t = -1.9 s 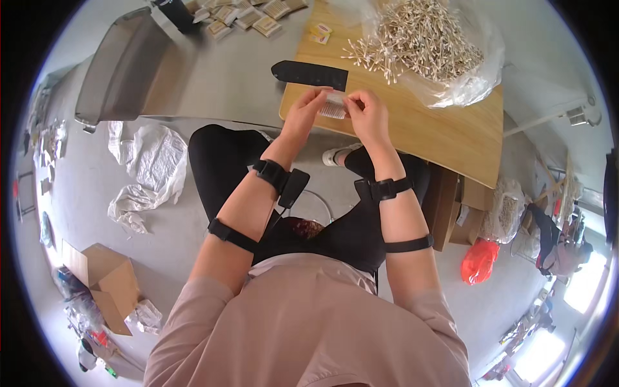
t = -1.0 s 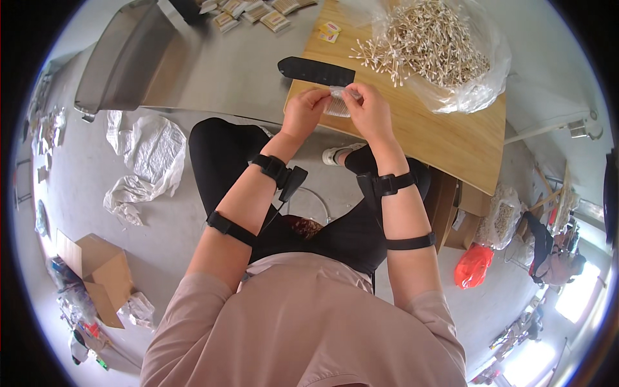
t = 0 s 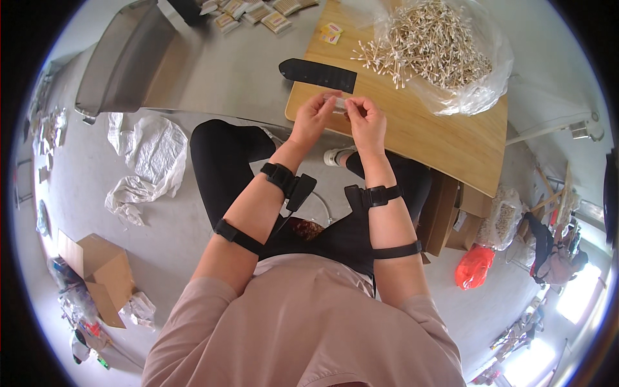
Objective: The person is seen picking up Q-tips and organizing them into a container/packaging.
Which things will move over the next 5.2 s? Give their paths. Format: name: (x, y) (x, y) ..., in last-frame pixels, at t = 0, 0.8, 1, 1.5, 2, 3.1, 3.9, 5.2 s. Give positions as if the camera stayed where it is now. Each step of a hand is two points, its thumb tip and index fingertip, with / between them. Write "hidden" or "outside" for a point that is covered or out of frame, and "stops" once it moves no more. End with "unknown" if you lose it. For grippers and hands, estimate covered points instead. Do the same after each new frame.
small clear packet of cotton swabs with yellow label: (339, 105) (342, 106) (344, 106) (339, 106) (339, 103) (344, 175) (339, 172) (342, 169)
left hand: (335, 99)/(339, 95) (340, 100)/(342, 94) (342, 100)/(345, 96) (340, 98)/(341, 97) (337, 95)/(339, 92) (353, 159)/(349, 156) (331, 146)/(332, 151) (336, 149)/(332, 150)
right hand: (345, 101)/(347, 104) (348, 102)/(348, 103) (347, 101)/(347, 102) (347, 99)/(346, 100) (348, 99)/(349, 99) (359, 159)/(360, 160) (363, 167)/(365, 168) (362, 166)/(370, 164)

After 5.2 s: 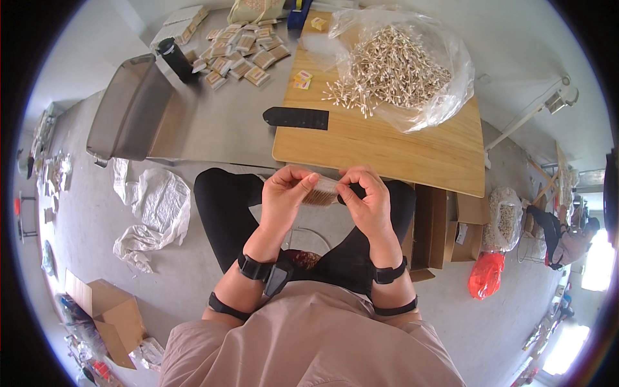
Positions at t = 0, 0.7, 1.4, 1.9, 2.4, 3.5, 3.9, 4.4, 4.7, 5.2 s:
small clear packet of cotton swabs with yellow label: (322, 193) (323, 197) (323, 194) (325, 189) (327, 183) (312, 160) (317, 164) (321, 166) (323, 169) (319, 178)
single wooden cotton swab: hidden hidden hidden hidden hidden hidden hidden (385, 122) (386, 132) (452, 195)
left hand: (314, 176)/(312, 178) (320, 181)/(319, 183) (317, 178)/(316, 180) (312, 174)/(312, 176) (329, 191)/(326, 184) (309, 163)/(305, 161) (310, 165)/(307, 164) (313, 167)/(309, 164) (314, 169)/(309, 169) (310, 177)/(305, 177)
right hand: (338, 187)/(345, 184) (332, 189)/(337, 185) (336, 187)/(340, 184) (341, 187)/(349, 186) (336, 188)/(341, 186) (388, 108)/(389, 105) (387, 117)/(390, 117) (384, 128)/(394, 121) (383, 136)/(396, 127) (446, 198)/(457, 195)

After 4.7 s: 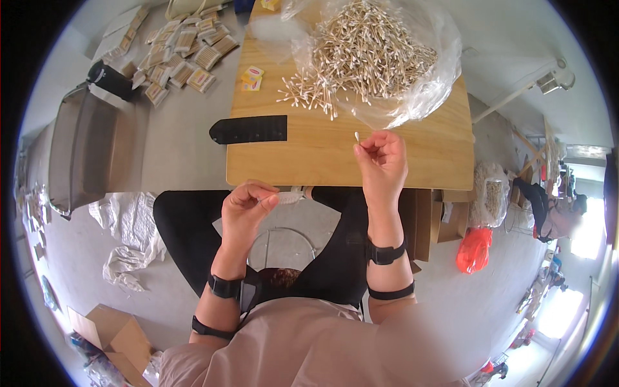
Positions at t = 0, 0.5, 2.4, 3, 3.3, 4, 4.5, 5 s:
small clear packet of cotton swabs with yellow label: (284, 197) (280, 213) (295, 222) (294, 224) (298, 232) (294, 229) (294, 222) (296, 238)
single wooden cotton swab: (359, 140) (438, 201) hidden hidden hidden hidden hidden hidden
left hand: (274, 199)/(269, 200) (270, 214)/(264, 214) (307, 242)/(300, 217) (307, 243)/(295, 219) (310, 253)/(307, 228) (310, 250)/(307, 231) (310, 239)/(293, 221) (309, 249)/(310, 233)
right hand: (355, 145)/(372, 133) (431, 203)/(443, 201) (308, 208)/(316, 209) (302, 210)/(308, 215) (307, 214)/(312, 216) (302, 213)/(311, 215) (300, 212)/(313, 210) (306, 218)/(306, 219)

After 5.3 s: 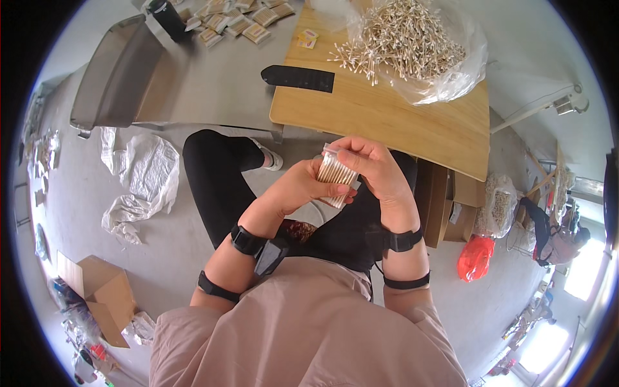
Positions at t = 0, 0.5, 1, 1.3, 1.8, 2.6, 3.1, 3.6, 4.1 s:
small clear packet of cotton swabs with yellow label: (337, 173) (338, 167) (344, 168) (339, 166) (338, 168) (330, 162) (339, 158) (344, 154) (346, 159)
left hand: (347, 189)/(350, 179) (348, 182)/(344, 175) (343, 170)/(341, 168) (340, 165)/(338, 160) (338, 166)/(336, 159) (332, 159)/(327, 151) (316, 138)/(334, 136) (337, 157)/(333, 130) (345, 164)/(335, 141)
right hand: (339, 153)/(329, 152) (345, 148)/(345, 150) (360, 139)/(359, 145) (361, 143)/(361, 148) (362, 146)/(360, 149) (353, 149)/(357, 148) (369, 162)/(369, 161) (372, 148)/(375, 149) (374, 142)/(377, 149)

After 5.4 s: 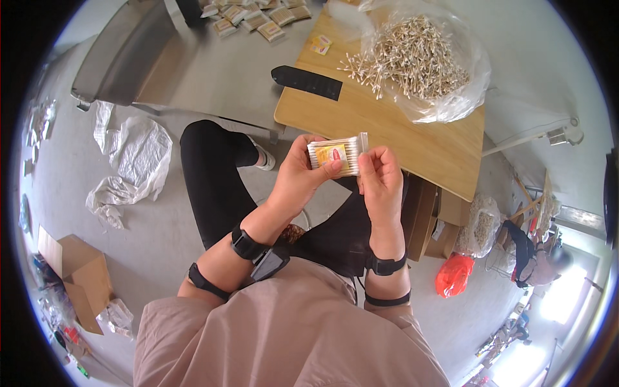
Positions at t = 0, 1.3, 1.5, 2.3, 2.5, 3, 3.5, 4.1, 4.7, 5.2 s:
small clear packet of cotton swabs with yellow label: (337, 157) (338, 151) (337, 149) (346, 167) (348, 174) (350, 178) (347, 187) (347, 188) (348, 181) (352, 175)
left hand: (340, 159)/(327, 144) (323, 143)/(330, 139) (321, 142)/(329, 135) (332, 158)/(343, 153) (338, 164)/(349, 160) (338, 169)/(337, 168) (338, 182)/(337, 179) (340, 183)/(338, 179) (336, 177)/(336, 172) (335, 189)/(332, 177)
right hand: (357, 156)/(363, 164) (359, 155)/(359, 168) (354, 156)/(356, 168) (364, 177)/(364, 156) (362, 166)/(364, 163) (359, 155)/(359, 158) (352, 161)/(354, 163) (354, 162)/(355, 165) (353, 156)/(356, 158) (359, 151)/(362, 152)

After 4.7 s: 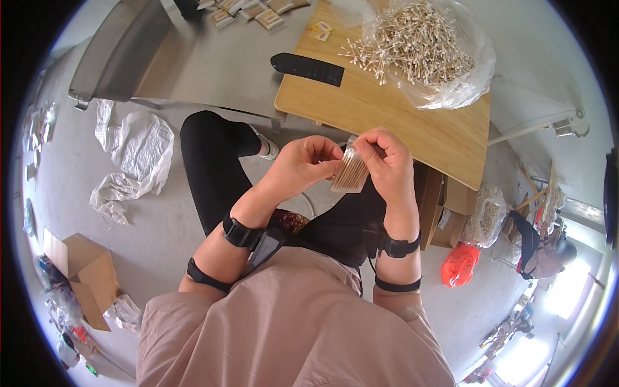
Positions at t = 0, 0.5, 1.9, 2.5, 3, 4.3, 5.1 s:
left hand: (338, 165)/(338, 159) (338, 177)/(335, 164) (340, 172)/(338, 163) (343, 168)/(337, 159) (340, 168)/(334, 164) (335, 162)/(334, 147) (341, 169)/(333, 147)

